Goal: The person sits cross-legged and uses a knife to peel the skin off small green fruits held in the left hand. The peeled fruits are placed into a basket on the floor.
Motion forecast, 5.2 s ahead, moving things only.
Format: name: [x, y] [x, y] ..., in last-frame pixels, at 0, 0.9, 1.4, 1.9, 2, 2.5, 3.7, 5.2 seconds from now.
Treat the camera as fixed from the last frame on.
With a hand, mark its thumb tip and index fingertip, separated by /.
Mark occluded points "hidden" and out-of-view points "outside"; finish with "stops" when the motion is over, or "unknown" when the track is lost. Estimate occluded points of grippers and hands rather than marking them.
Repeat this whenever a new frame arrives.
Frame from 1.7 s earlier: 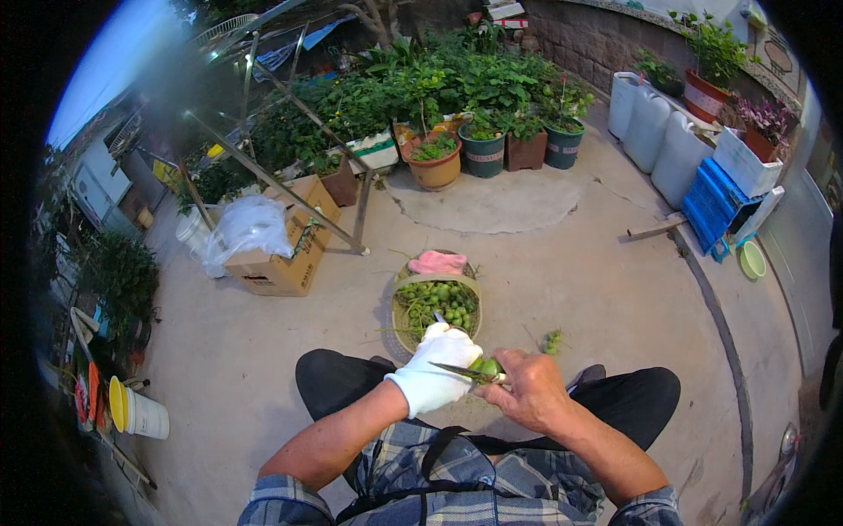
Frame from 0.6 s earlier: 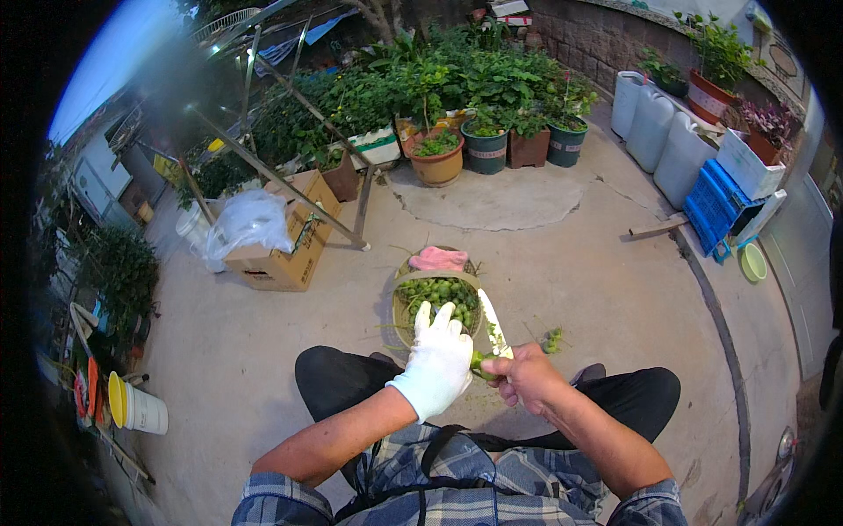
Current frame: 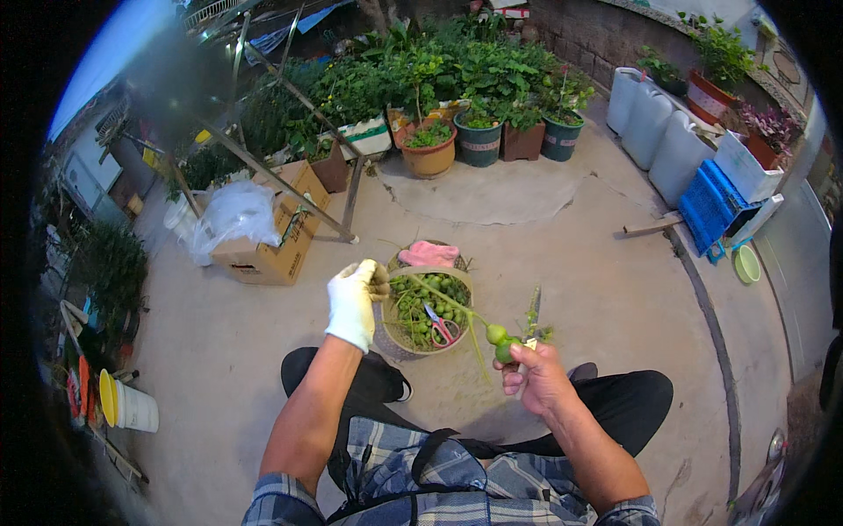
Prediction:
green gourd with long stem: [503, 345] [558, 316] [549, 296] [532, 336] [528, 344] [513, 340] [501, 368] [532, 344]
small knife: [532, 325] [578, 306] [578, 285] [557, 315] [550, 323] [538, 309] [519, 328] [566, 331]
pink knitted glove: [429, 254] [438, 263] [437, 223] [501, 356] [492, 367] [396, 320] [474, 396] [458, 326]
left hand: [371, 259]/[375, 273] [421, 268]/[420, 262] [418, 223]/[424, 211] [500, 338]/[513, 328] [499, 348]/[511, 334] [493, 358]/[483, 337] [479, 379]/[470, 365] [424, 302]/[453, 290]
right hand: [512, 345]/[501, 347] [570, 309]/[553, 319] [551, 302]/[549, 297] [537, 351]/[534, 342] [532, 359]/[530, 349] [520, 355]/[517, 348] [507, 370]/[502, 373] [561, 338]/[530, 341]

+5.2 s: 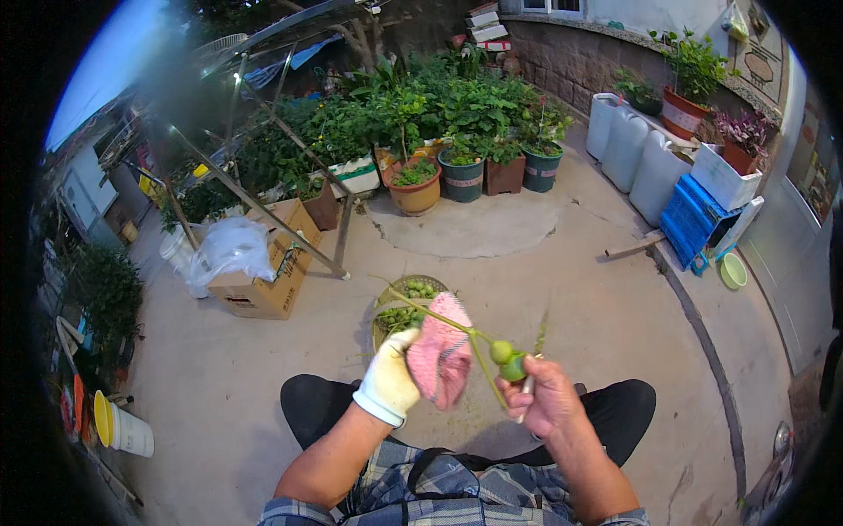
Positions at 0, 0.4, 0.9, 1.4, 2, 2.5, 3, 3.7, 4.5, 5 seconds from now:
green gourd with long stem: [508, 362] [478, 369] [472, 378] [527, 387] [494, 353] [468, 362] [453, 302] [499, 278] [495, 283] [493, 282]
small knife: [539, 348] [514, 343] [496, 374] [555, 377] [525, 348] [509, 362] [514, 313] [509, 271] [505, 280] [500, 282]
pink knitted glove: [441, 350] [472, 347] [446, 352] [397, 363] hidden hidden [434, 377] hidden hidden hidden
left hand: [410, 329]/[436, 318] [453, 355]/[462, 340] [426, 332]/[440, 330] [387, 330]/[393, 336] [473, 358]/[480, 344] [464, 385]/[472, 351] [427, 304]/[463, 298] [492, 280]/[502, 269] [496, 289]/[499, 278] [492, 289]/[495, 278]
right hand: [534, 354]/[507, 360] [494, 366]/[474, 376] [502, 367]/[460, 372] [545, 384]/[523, 390] [516, 356]/[490, 360] [495, 378]/[461, 384] [515, 344]/[510, 344] [496, 303]/[523, 285] [498, 307]/[522, 295] [495, 307]/[518, 295]

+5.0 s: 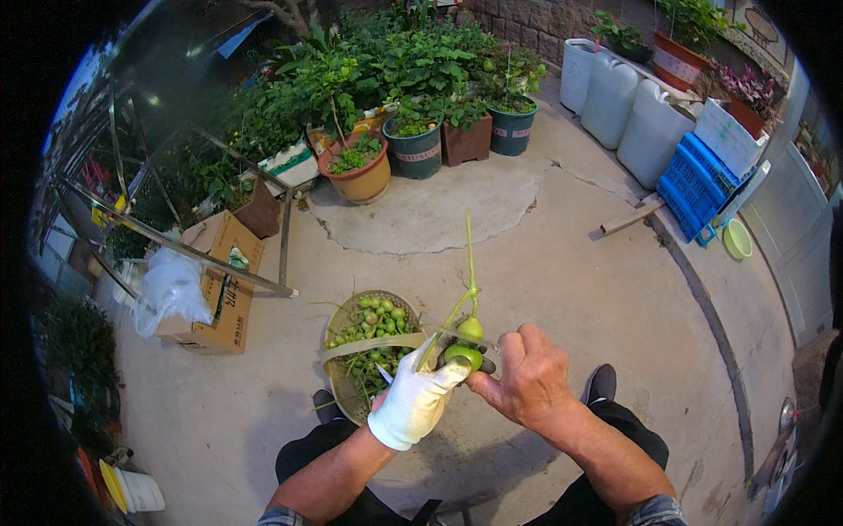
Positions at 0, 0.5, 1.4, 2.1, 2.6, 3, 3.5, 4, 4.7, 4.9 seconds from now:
small knife: [477, 339] [468, 348] [462, 343] [470, 337] [467, 344] [470, 341] [469, 347] [463, 351] [465, 348] [474, 333]
left hand: [465, 364]/[469, 334] [454, 357]/[462, 337] [453, 356]/[461, 338] [453, 355]/[457, 334] [449, 354]/[458, 335] [453, 357]/[457, 333] [456, 362]/[460, 334] [454, 360]/[461, 334] [457, 356]/[460, 334] [458, 354]/[461, 332]

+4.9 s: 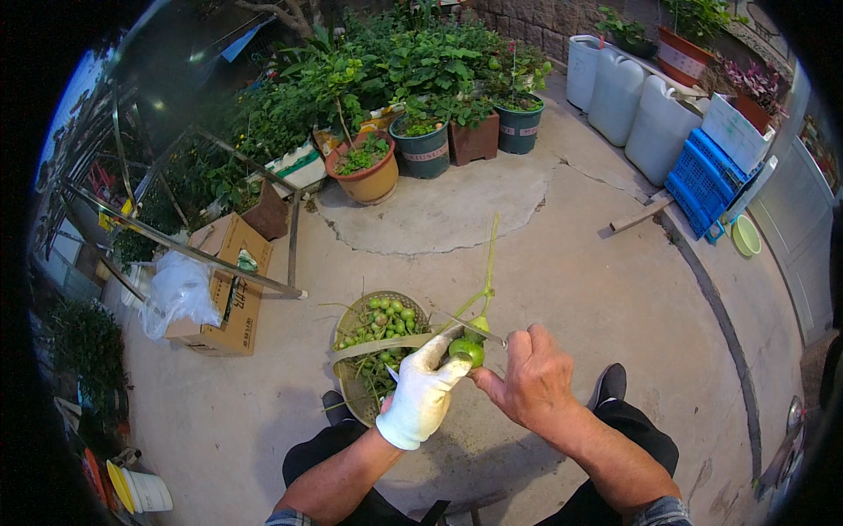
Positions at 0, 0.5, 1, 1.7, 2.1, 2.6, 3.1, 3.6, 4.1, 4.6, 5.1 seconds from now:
small knife: [485, 334] [475, 347] [475, 347] [481, 341] [478, 346] [483, 334] [480, 339] [475, 329] [470, 348] [476, 342] [475, 334]
left hand: [468, 355]/[471, 333] [462, 355]/[468, 335] [457, 355]/[466, 334] [448, 350]/[466, 339] [456, 354]/[466, 336] [450, 354]/[465, 335] [447, 348]/[462, 339] [451, 352]/[463, 337] [462, 356]/[465, 337] [456, 350]/[464, 340] [450, 350]/[462, 339]

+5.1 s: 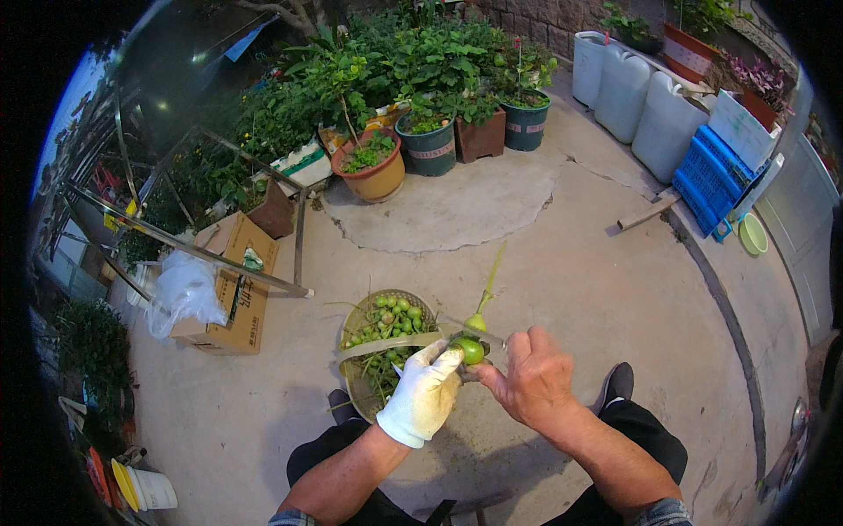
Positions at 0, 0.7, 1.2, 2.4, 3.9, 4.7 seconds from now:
small knife: [482, 334] [479, 344] [484, 334] [482, 333] [477, 350] [475, 349]
left hand: [457, 350]/[469, 339] [461, 352]/[470, 339] [454, 350]/[468, 339] [466, 355]/[471, 339] [457, 354]/[465, 337] [473, 363]/[468, 346]

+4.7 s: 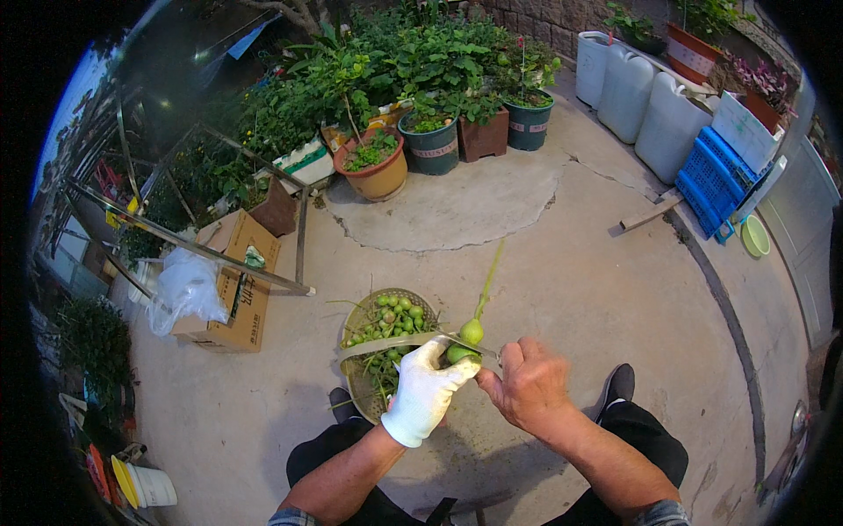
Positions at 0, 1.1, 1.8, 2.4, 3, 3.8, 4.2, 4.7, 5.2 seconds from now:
small knife: [477, 348] [472, 358] [475, 351] [481, 343] [480, 336] [475, 347] [472, 350] [484, 332] [471, 348]
left hand: [474, 363]/[469, 346] [461, 359]/[469, 333] [469, 358]/[468, 340] [462, 351]/[468, 337] [463, 354]/[467, 344] [458, 355]/[462, 334] [462, 351]/[465, 331] [458, 351]/[464, 338] [466, 358]/[463, 342]

